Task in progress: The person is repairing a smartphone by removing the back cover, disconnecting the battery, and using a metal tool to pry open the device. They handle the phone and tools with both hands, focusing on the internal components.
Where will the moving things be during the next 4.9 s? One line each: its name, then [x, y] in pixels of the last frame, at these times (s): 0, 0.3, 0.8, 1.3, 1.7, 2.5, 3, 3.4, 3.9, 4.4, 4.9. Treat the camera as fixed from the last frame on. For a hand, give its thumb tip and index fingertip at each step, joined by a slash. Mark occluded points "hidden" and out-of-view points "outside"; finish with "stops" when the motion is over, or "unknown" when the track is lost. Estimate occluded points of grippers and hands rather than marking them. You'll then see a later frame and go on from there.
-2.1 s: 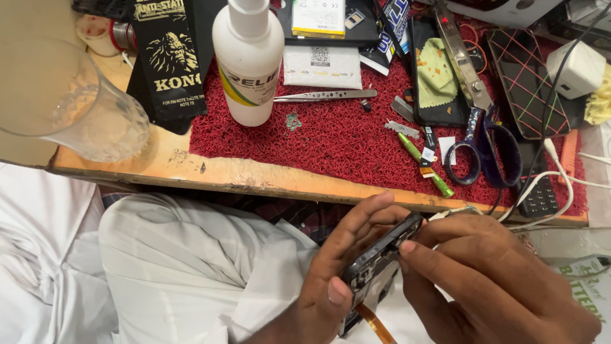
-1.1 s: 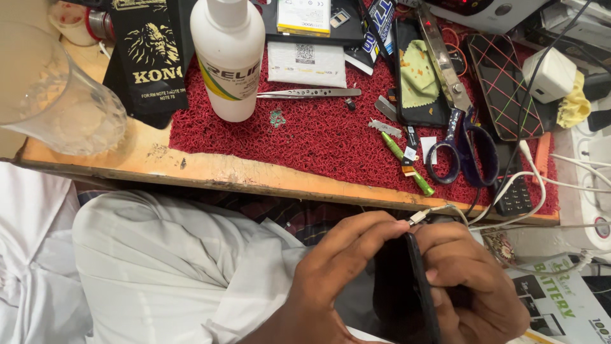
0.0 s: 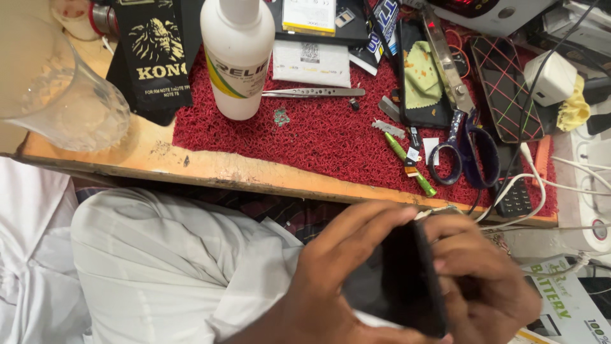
black opened smartphone with orange flex cable: [401, 279] [463, 155] [458, 147] [456, 136] [430, 115] [434, 162] [418, 187] [410, 199] [399, 218] [400, 218] [403, 213]
left hand: [430, 341]/[407, 216] [474, 222]/[496, 80] [468, 206]/[496, 77] [460, 202]/[485, 69] [420, 147]/[443, 38] [398, 205]/[425, 72] [376, 207]/[413, 89] [368, 201]/[412, 108] [349, 183]/[395, 162] [363, 194]/[399, 161] [385, 206]/[417, 163]
right hand: [434, 267]/[443, 254] [506, 153]/[514, 147] [492, 138]/[505, 137] [488, 140]/[509, 133] [467, 128]/[485, 97] [463, 187]/[465, 169] [469, 180]/[476, 153] [466, 193]/[468, 170] [461, 202]/[463, 188] [461, 204]/[469, 188] [454, 199]/[463, 180]

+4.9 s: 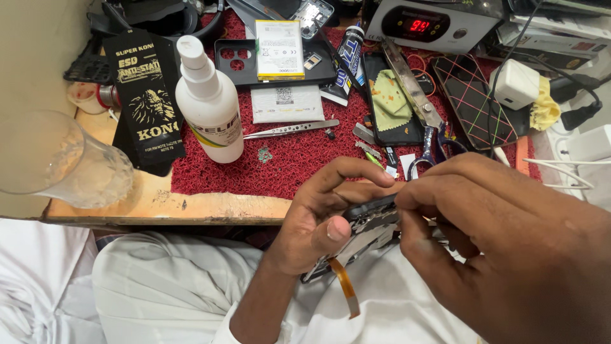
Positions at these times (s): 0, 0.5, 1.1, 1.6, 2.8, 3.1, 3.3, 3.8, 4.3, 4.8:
black opened smartphone with orange flex cable: [361, 232] [374, 223] [364, 236] [373, 222] [384, 163] [380, 156] [372, 149] [358, 134] [355, 129] [365, 127]
thin black pry tool: hidden [463, 237] [466, 246] [444, 222] hidden hidden hidden hidden hidden hidden
left hand: [339, 229]/[376, 185] [343, 237]/[374, 194] [347, 233]/[375, 208] [387, 284]/[375, 179] [407, 224]/[392, 112] [398, 221]/[386, 109] [387, 210]/[382, 104] [342, 153]/[375, 96] [338, 148]/[372, 96] [350, 153]/[383, 90]
right hand: [402, 215]/[406, 198] [415, 220]/[416, 197] [406, 214]/[409, 195] [414, 220]/[429, 190] [427, 140]/[432, 133] [422, 136]/[420, 129] [404, 123]/[413, 118] [392, 116]/[389, 99] [382, 116]/[384, 97] [383, 118]/[395, 107]

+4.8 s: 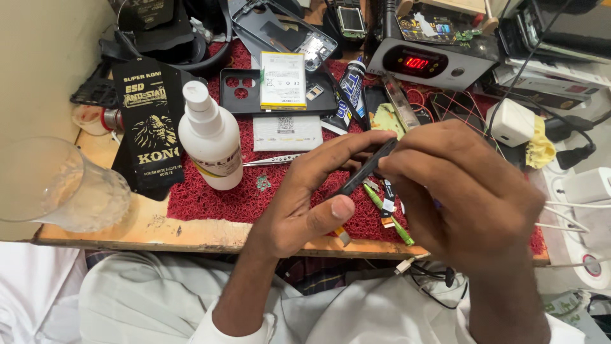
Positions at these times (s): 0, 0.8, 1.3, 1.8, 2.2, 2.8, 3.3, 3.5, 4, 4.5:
black opened smartphone with orange flex cable: [363, 174] [366, 195] [365, 206] [360, 207] [350, 172] [340, 227] [343, 246] [349, 228] [364, 213] [356, 225]
thin black pry tool: hidden hidden hidden hidden hidden hidden [438, 223] [425, 243] hidden hidden
left hand: [346, 204]/[382, 135] [387, 252]/[394, 150] [400, 271]/[379, 156] [391, 271]/[372, 157] [334, 203]/[363, 138] [311, 191]/[355, 201] [317, 200]/[368, 202] [314, 243]/[374, 190] [403, 283]/[377, 154] [385, 298]/[362, 170]
right hand: [380, 165]/[392, 158] [414, 184]/[415, 175] [414, 201]/[420, 180] [407, 195]/[412, 182] [386, 170]/[383, 146] [369, 177]/[370, 157] [377, 197]/[388, 183] [371, 218]/[390, 208] [387, 219]/[411, 205] [379, 237]/[401, 223]

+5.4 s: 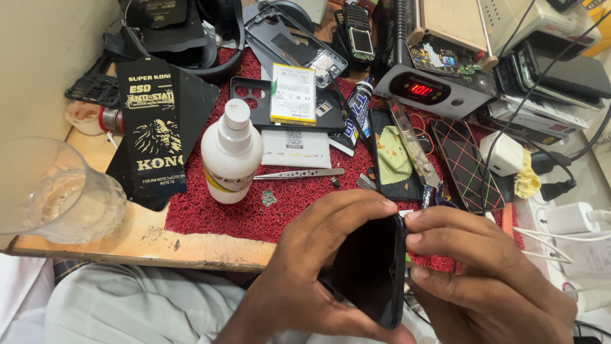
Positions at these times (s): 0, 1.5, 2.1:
black opened smartphone with orange flex cable: [370, 268] [326, 265] [338, 262]
left hand: [400, 343]/[385, 212] [298, 343]/[263, 176] [291, 267]/[257, 205]
right hand: [402, 273]/[422, 268] [447, 309]/[461, 296] [402, 278]/[422, 272]

